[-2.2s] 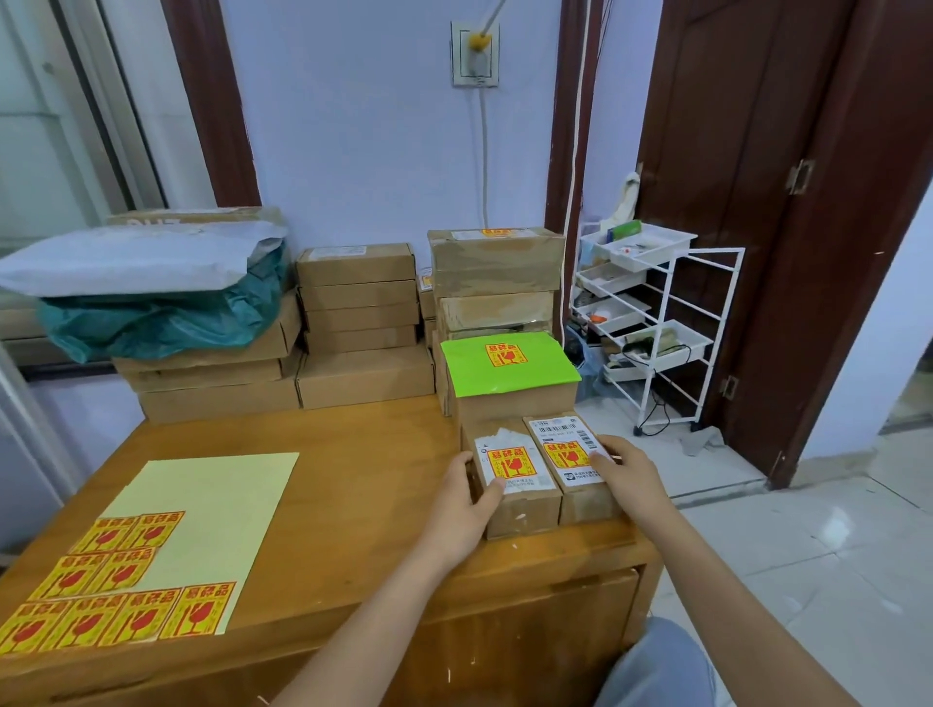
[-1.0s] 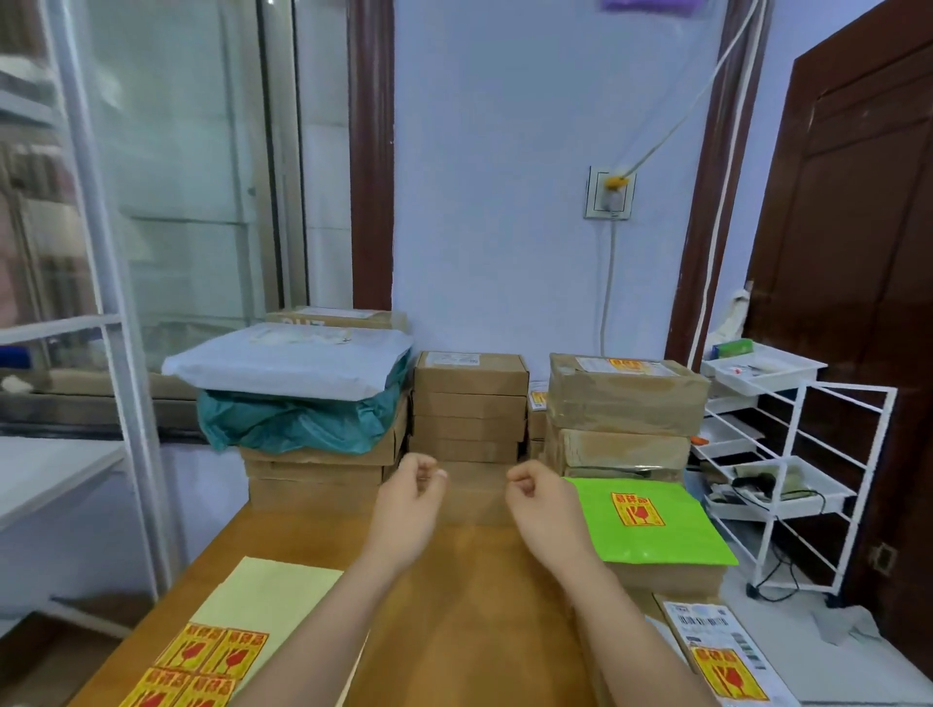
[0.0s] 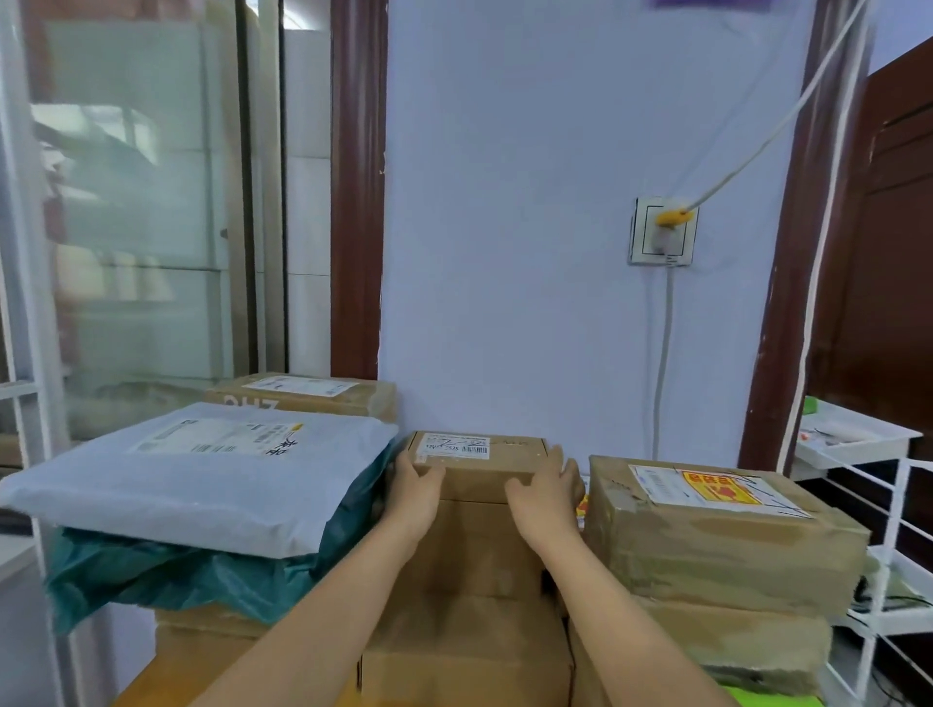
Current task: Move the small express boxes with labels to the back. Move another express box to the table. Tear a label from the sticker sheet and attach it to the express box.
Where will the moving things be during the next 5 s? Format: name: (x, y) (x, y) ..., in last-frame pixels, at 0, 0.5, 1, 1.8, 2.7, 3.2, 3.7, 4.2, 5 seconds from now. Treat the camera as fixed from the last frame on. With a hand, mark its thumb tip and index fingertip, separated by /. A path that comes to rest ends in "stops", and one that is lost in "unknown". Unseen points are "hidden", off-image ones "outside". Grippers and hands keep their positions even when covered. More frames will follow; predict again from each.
flat cardboard box marked 2-2: (478, 462) (476, 442) (525, 389) outside outside outside outside stops
left hand: (438, 461)/(416, 442) (434, 448)/(404, 425) (441, 426)/(450, 425) (370, 659)/(386, 628) outside outside outside outside outside
right hand: (520, 482)/(555, 447) (503, 448)/(531, 420) (574, 397)/(590, 339) (707, 700)/(750, 632) outside outside outside outside outside

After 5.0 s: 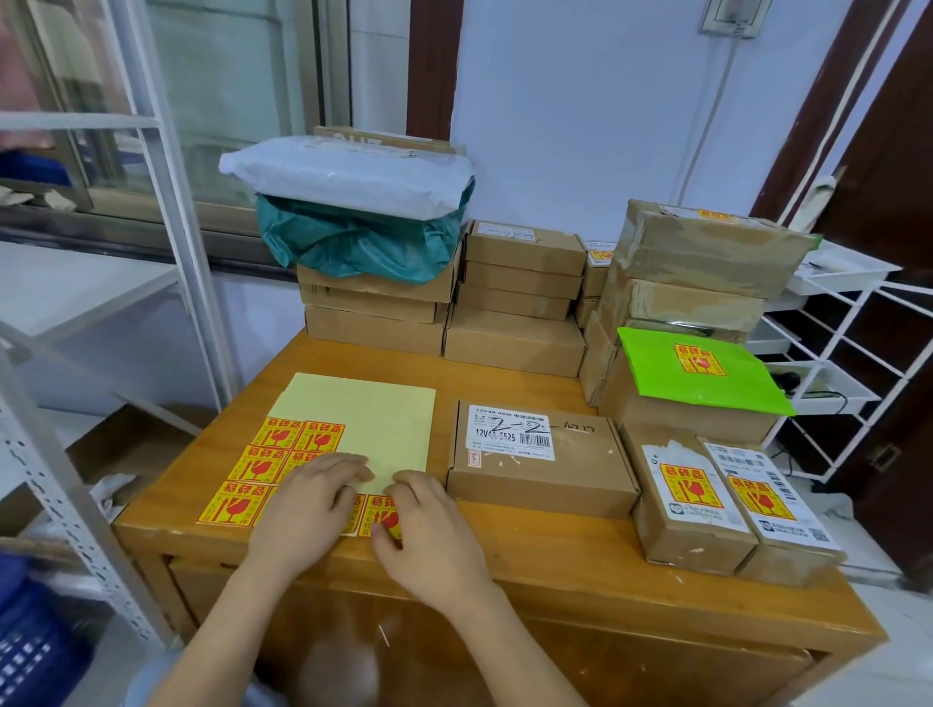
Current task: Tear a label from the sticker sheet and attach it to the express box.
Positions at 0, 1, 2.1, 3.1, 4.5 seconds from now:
left hand: (343, 482)/(371, 475) (342, 482)/(372, 475) (392, 513)/(394, 474) (392, 510)/(391, 480) (391, 513)/(383, 492)
right hand: (371, 516)/(383, 478) (363, 523)/(382, 482) (381, 518)/(403, 467) (382, 517)/(389, 476) (381, 519)/(381, 490)

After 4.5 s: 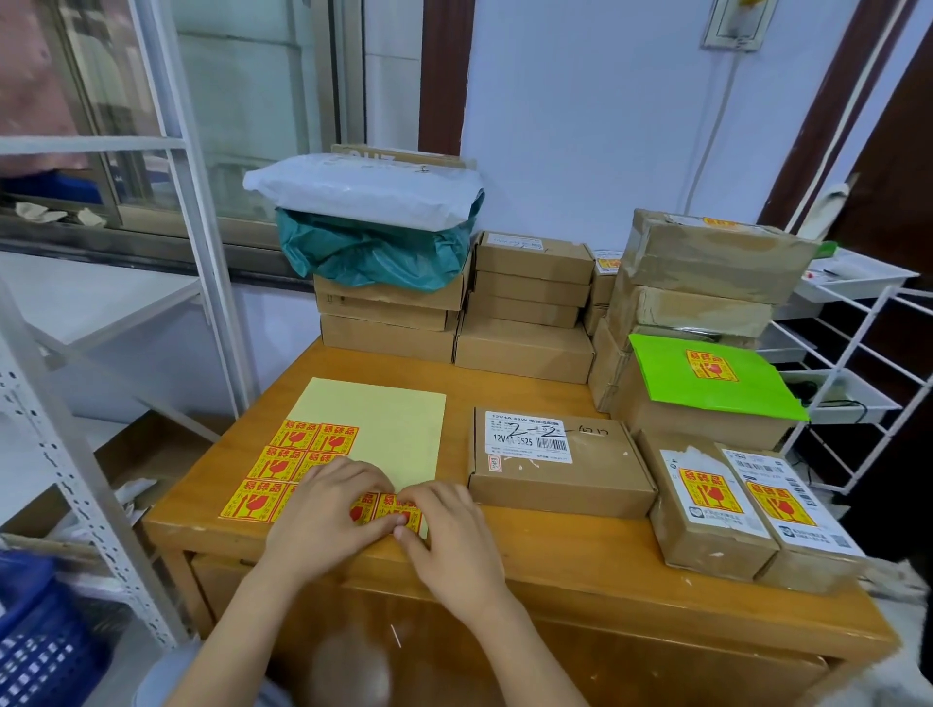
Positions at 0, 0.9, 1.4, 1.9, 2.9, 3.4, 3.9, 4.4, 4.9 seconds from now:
yellow and red fragile sticker: (398, 513) (399, 507) (399, 498) (400, 494) (481, 436) (569, 442) (571, 440) (559, 436) (553, 446)
left hand: (403, 512)/(396, 493) (411, 513)/(401, 489) (412, 513)/(395, 456) (415, 519)/(396, 453) (402, 491)/(399, 485) (542, 459)/(526, 426) (516, 457)/(493, 449) (557, 404)/(546, 413) (542, 422)/(538, 423)
right hand: (394, 518)/(394, 490) (401, 514)/(396, 484) (404, 512)/(401, 474) (406, 510)/(403, 470) (507, 455)/(500, 427) (591, 434)/(581, 425) (591, 425)/(582, 413) (576, 411)/(562, 399) (563, 423)/(551, 412)

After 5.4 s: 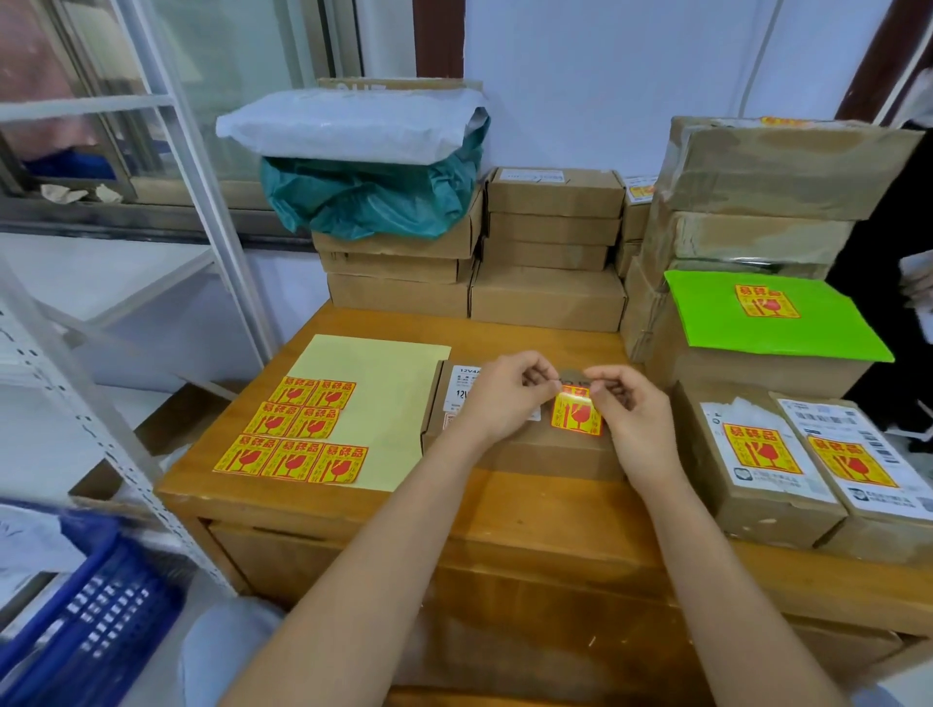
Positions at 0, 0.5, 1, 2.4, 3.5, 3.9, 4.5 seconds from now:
left hand: (558, 381)/(558, 384) (558, 382)/(558, 388) (555, 382)/(557, 387) (550, 383)/(548, 375) (562, 404)/(562, 356) (576, 405)/(561, 356) (532, 385)/(546, 355)
right hand: (593, 384)/(584, 373) (595, 389)/(588, 372) (599, 395)/(585, 372) (598, 405)/(580, 392) (590, 407)/(582, 371) (578, 405)/(586, 374) (602, 410)/(585, 376)

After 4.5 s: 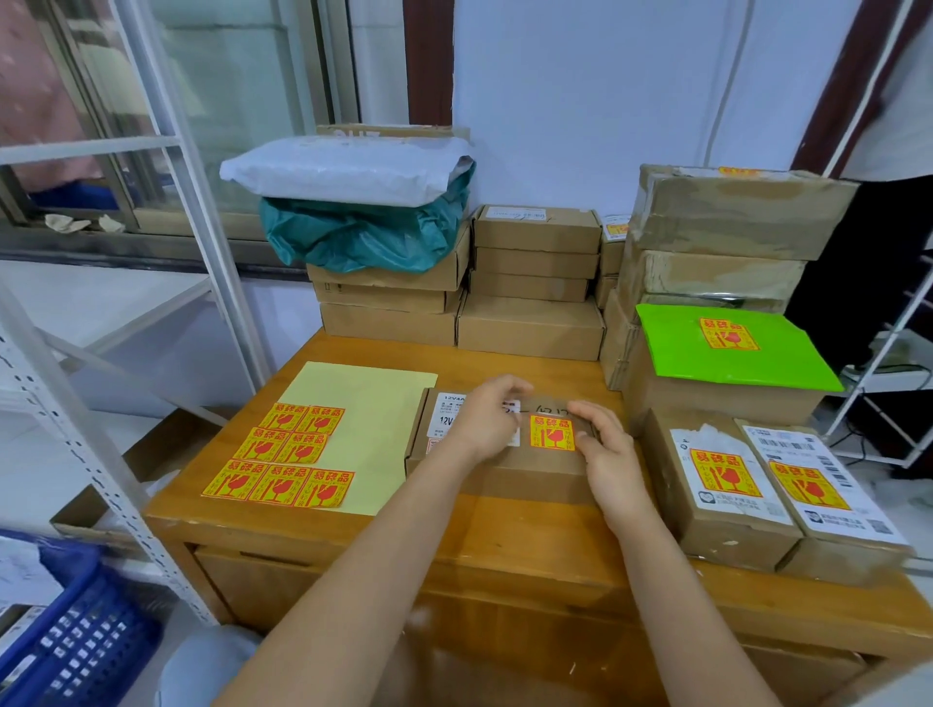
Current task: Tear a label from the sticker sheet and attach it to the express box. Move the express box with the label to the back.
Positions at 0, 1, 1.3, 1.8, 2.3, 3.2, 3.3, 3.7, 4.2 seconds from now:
flat cardboard box marked 2-2: (513, 443) (514, 409) (563, 390) (725, 416) (735, 437) (762, 454) (760, 451) (756, 444) (775, 455)
yellow and red fragile sticker: (551, 431) (561, 402) (619, 373) (794, 400) (820, 428) (843, 452) (839, 449) (833, 441) (841, 444)
left hand: (513, 411)/(527, 382) (424, 383)/(420, 386) (465, 373)/(449, 356) (611, 397)/(597, 372) (644, 419)/(632, 388) (711, 444)/(688, 392) (710, 439)/(684, 383) (711, 433)/(646, 383) (587, 394)/(575, 381)
right hand: (580, 435)/(563, 403) (587, 401)/(603, 365) (652, 364)/(671, 321) (846, 395)/(847, 352) (872, 426)/(859, 392) (889, 451)/(889, 426) (887, 449)/(887, 423) (878, 453)/(864, 420) (629, 391)/(613, 381)

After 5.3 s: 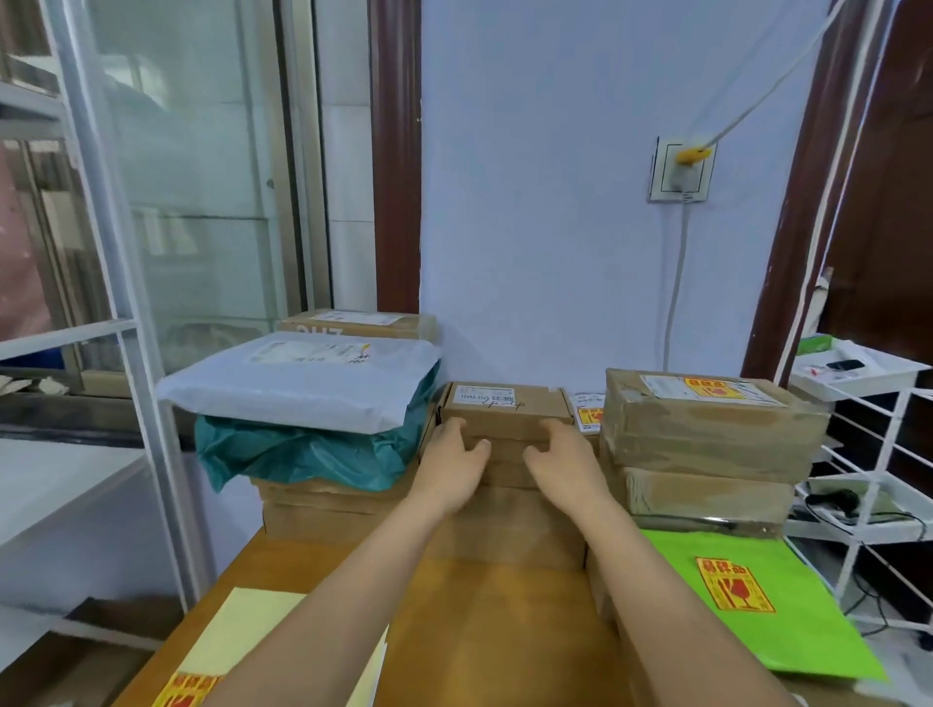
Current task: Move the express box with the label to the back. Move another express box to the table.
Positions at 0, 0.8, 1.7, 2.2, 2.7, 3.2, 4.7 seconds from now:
flat cardboard box marked 4-4: (504, 410) (507, 408) (525, 333) (579, 348) (546, 430) (464, 575) (489, 680)
left hand: (484, 434)/(464, 411) (483, 402)/(449, 380) (504, 367)/(477, 359) (488, 366)/(498, 359) (448, 423)/(430, 416) (364, 559)/(352, 529) (422, 668)/(400, 621)
right hand: (529, 446)/(538, 420) (539, 425)/(552, 417) (552, 332)/(576, 287) (659, 345)/(696, 295) (659, 441)/(670, 402) (563, 583)/(582, 540) (550, 695)/(563, 655)

